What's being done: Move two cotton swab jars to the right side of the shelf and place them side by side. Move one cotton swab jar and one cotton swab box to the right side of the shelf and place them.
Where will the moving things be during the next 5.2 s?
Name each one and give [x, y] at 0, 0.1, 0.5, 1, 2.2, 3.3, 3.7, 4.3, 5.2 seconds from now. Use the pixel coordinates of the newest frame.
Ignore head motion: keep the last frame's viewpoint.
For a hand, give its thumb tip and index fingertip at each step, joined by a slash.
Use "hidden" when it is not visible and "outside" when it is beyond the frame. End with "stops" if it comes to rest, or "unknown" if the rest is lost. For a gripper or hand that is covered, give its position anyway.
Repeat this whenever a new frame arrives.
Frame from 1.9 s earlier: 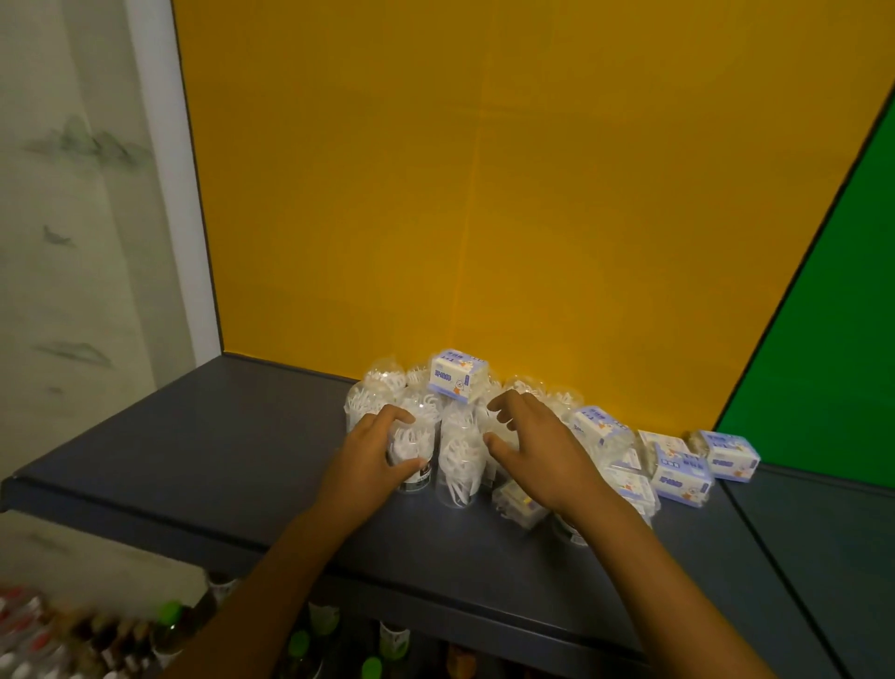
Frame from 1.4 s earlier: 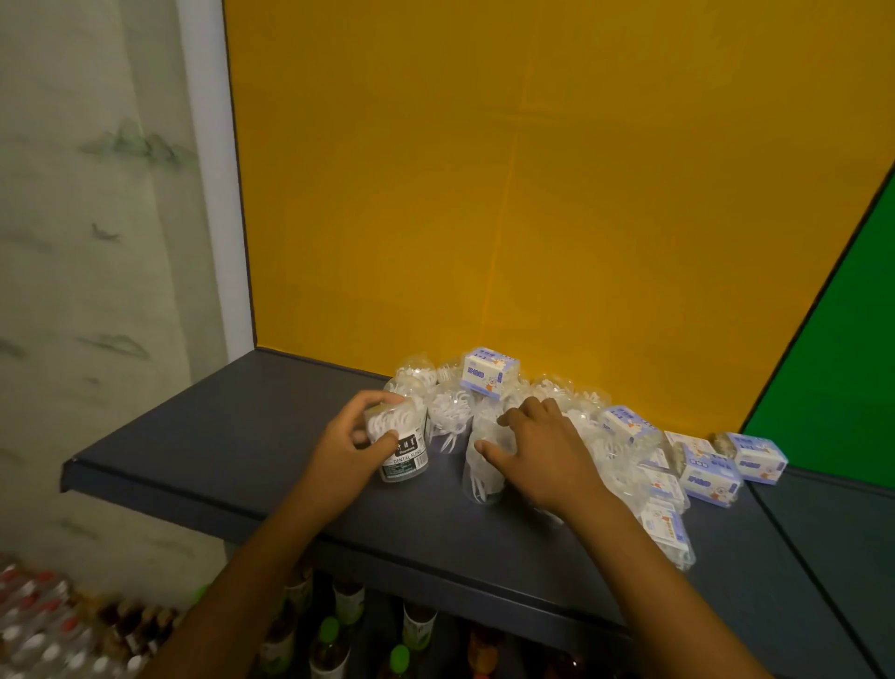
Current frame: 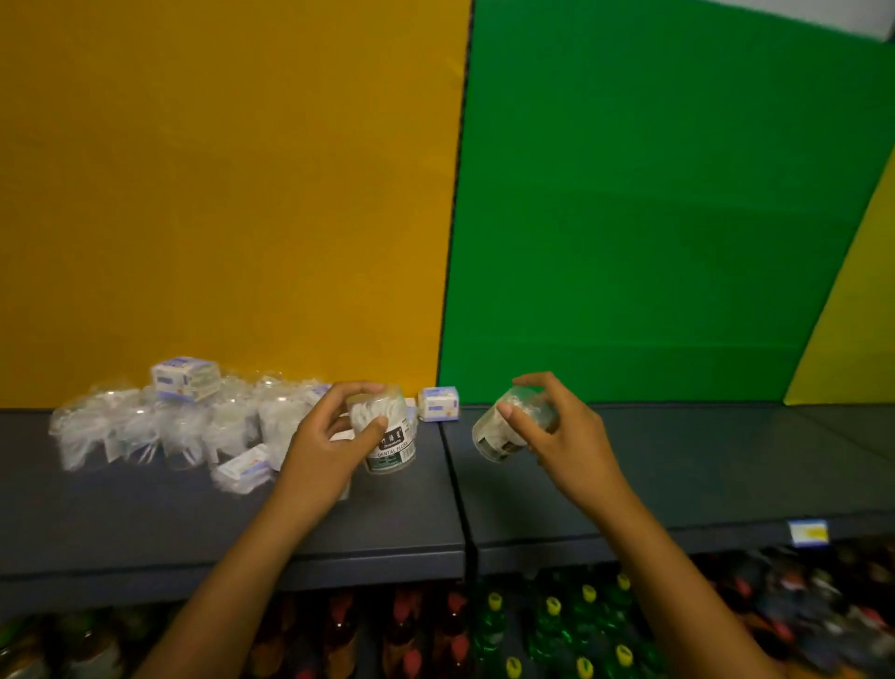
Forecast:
clear swab jar with black label: [385, 433] [421, 442] [490, 415] [504, 377] [518, 393] stops
clear swab jar with black label: [510, 424] [540, 433] [590, 416] [566, 377] [551, 388] [546, 392] stops
left hand: [384, 419]/[383, 393] [425, 427]/[421, 400] [491, 407]/[491, 383] [507, 372]/[504, 351] [521, 399]/[506, 369] [480, 399]/[470, 374] [404, 430]/[393, 399] [128, 561]/[80, 512] [53, 436]/[26, 401]
right hand: [502, 405]/[516, 386] [537, 415]/[547, 397] [584, 424]/[600, 381] [564, 377]/[580, 353] [551, 384]/[560, 361] [544, 381]/[549, 352] [484, 407]/[485, 373] [299, 474]/[306, 422] [167, 391]/[179, 357]

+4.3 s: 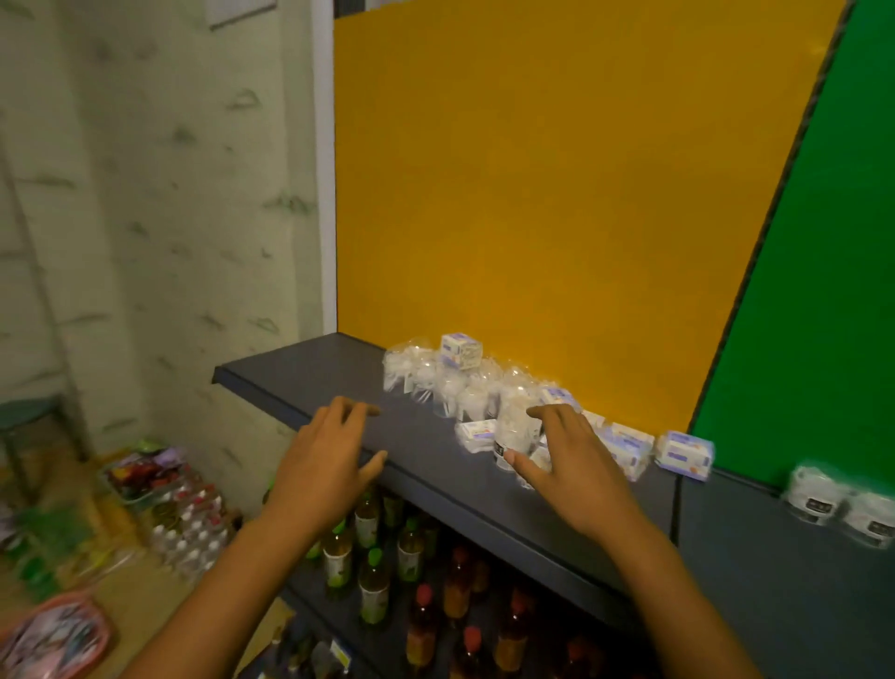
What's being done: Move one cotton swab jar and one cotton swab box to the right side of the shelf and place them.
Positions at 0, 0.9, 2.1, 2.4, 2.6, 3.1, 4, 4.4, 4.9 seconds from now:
clear domed swab jar: [397, 368] [397, 368] [394, 356] [381, 335] [367, 330] [367, 330] [523, 398] [683, 452] outside
blue and white swab box: [461, 350] [461, 350] [461, 350] [460, 350] [466, 353] [470, 340] [717, 471] outside outside
left hand: [390, 449]/[378, 407] [382, 361]/[377, 336] [398, 364]/[393, 334] [384, 335]/[379, 310] [369, 328]/[367, 302] [365, 324]/[367, 301] [532, 399]/[534, 351] [709, 464]/[692, 397] outside
right hand: [507, 446]/[527, 407] [445, 353]/[458, 331] [437, 342]/[448, 326] [441, 339]/[459, 320] [444, 347]/[471, 330] [451, 344]/[472, 323] [699, 499]/[739, 454] outside outside

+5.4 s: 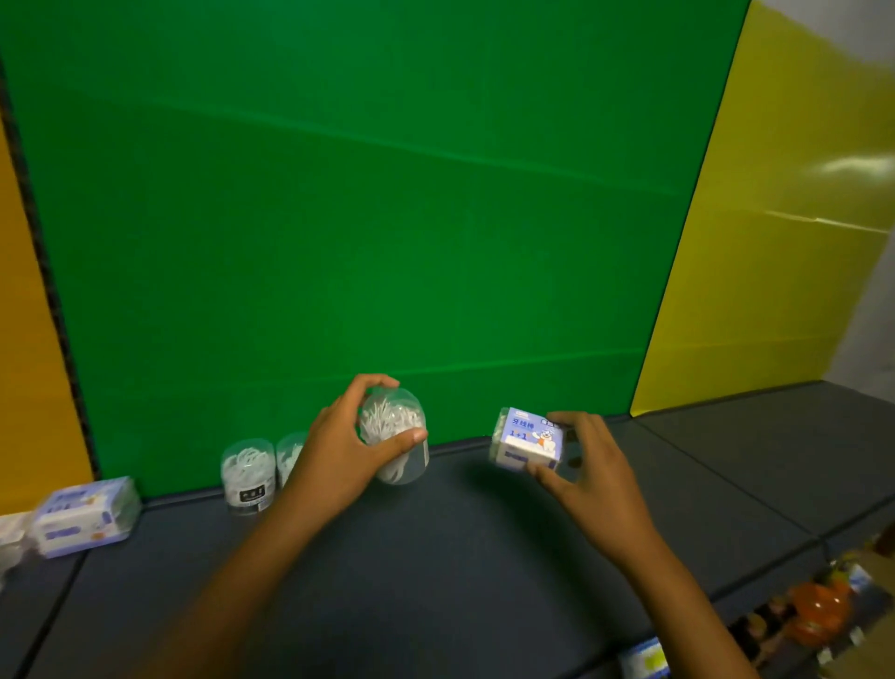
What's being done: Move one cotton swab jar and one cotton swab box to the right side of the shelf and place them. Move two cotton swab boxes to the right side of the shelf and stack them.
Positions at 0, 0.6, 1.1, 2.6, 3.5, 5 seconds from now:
clear domed swab jar: [394, 435] [422, 440] [412, 438] [407, 451] stops
blue and white swab box: [527, 440] [496, 417] [485, 417] [522, 432] stops
left hand: [428, 435]/[398, 389] [458, 429]/[415, 409] [451, 428]/[399, 413] [425, 458]/[389, 425] unknown
right hand: [531, 469]/[547, 421] [513, 432]/[514, 396] [505, 430]/[504, 394] [488, 418]/[482, 385] outside [32, 528]/[66, 483]

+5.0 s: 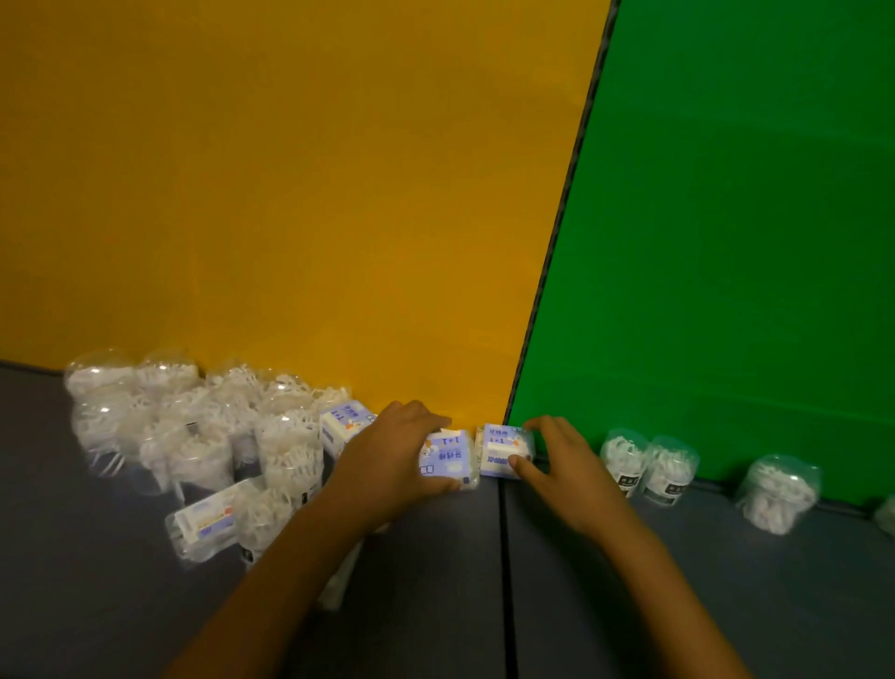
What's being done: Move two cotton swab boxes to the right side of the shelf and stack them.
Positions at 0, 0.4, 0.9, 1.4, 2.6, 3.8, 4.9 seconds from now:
blue and white swab box: [446, 458] [401, 401] [390, 410] [493, 426] outside outside outside
blue and white swab box: [505, 451] [500, 451] [507, 445] [611, 438] outside outside outside
left hand: [464, 473]/[453, 408] [429, 420]/[392, 370] [422, 429]/[381, 365] [513, 413]/[484, 385] outside outside outside
right hand: [511, 455]/[522, 426] [502, 463]/[509, 421] [508, 467]/[528, 424] [615, 470]/[637, 420] outside outside outside

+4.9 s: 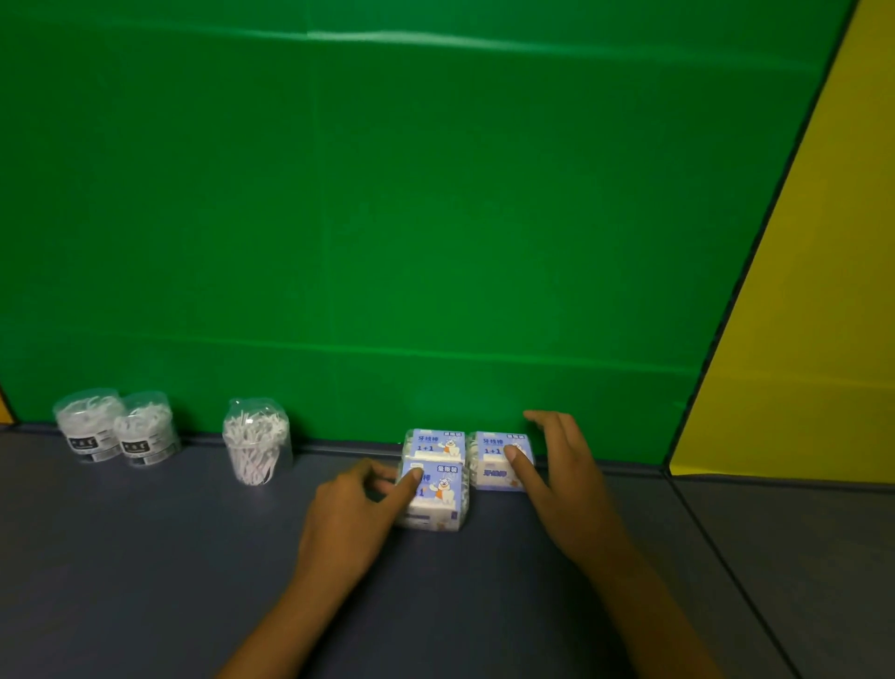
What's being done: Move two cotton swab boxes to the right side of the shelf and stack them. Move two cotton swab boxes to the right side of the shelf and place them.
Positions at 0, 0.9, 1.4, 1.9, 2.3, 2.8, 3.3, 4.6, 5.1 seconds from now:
left hand: [416, 466]/[398, 481] [251, 471]/[235, 431] outside outside outside outside outside outside outside
right hand: [511, 443]/[524, 412] [394, 453]/[418, 399] outside/[97, 462] outside outside outside outside outside outside

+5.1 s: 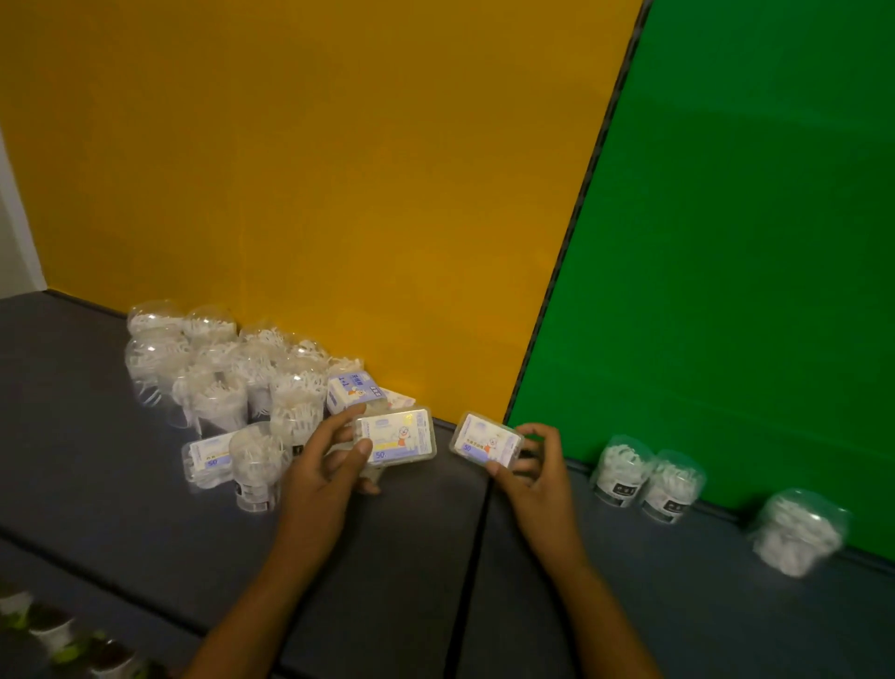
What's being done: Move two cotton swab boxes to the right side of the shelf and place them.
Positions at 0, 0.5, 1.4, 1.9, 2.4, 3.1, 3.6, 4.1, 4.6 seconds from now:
flat clear swab box: [394, 437] [523, 501] outside outside outside outside outside outside outside
flat clear swab box: [487, 442] [647, 533] outside outside outside outside outside outside outside
left hand: [363, 444]/[363, 409] [494, 506]/[494, 464] outside outside outside outside outside outside outside
right hand: [489, 462]/[515, 432] [661, 565]/[694, 527] outside outside outside outside outside outside outside

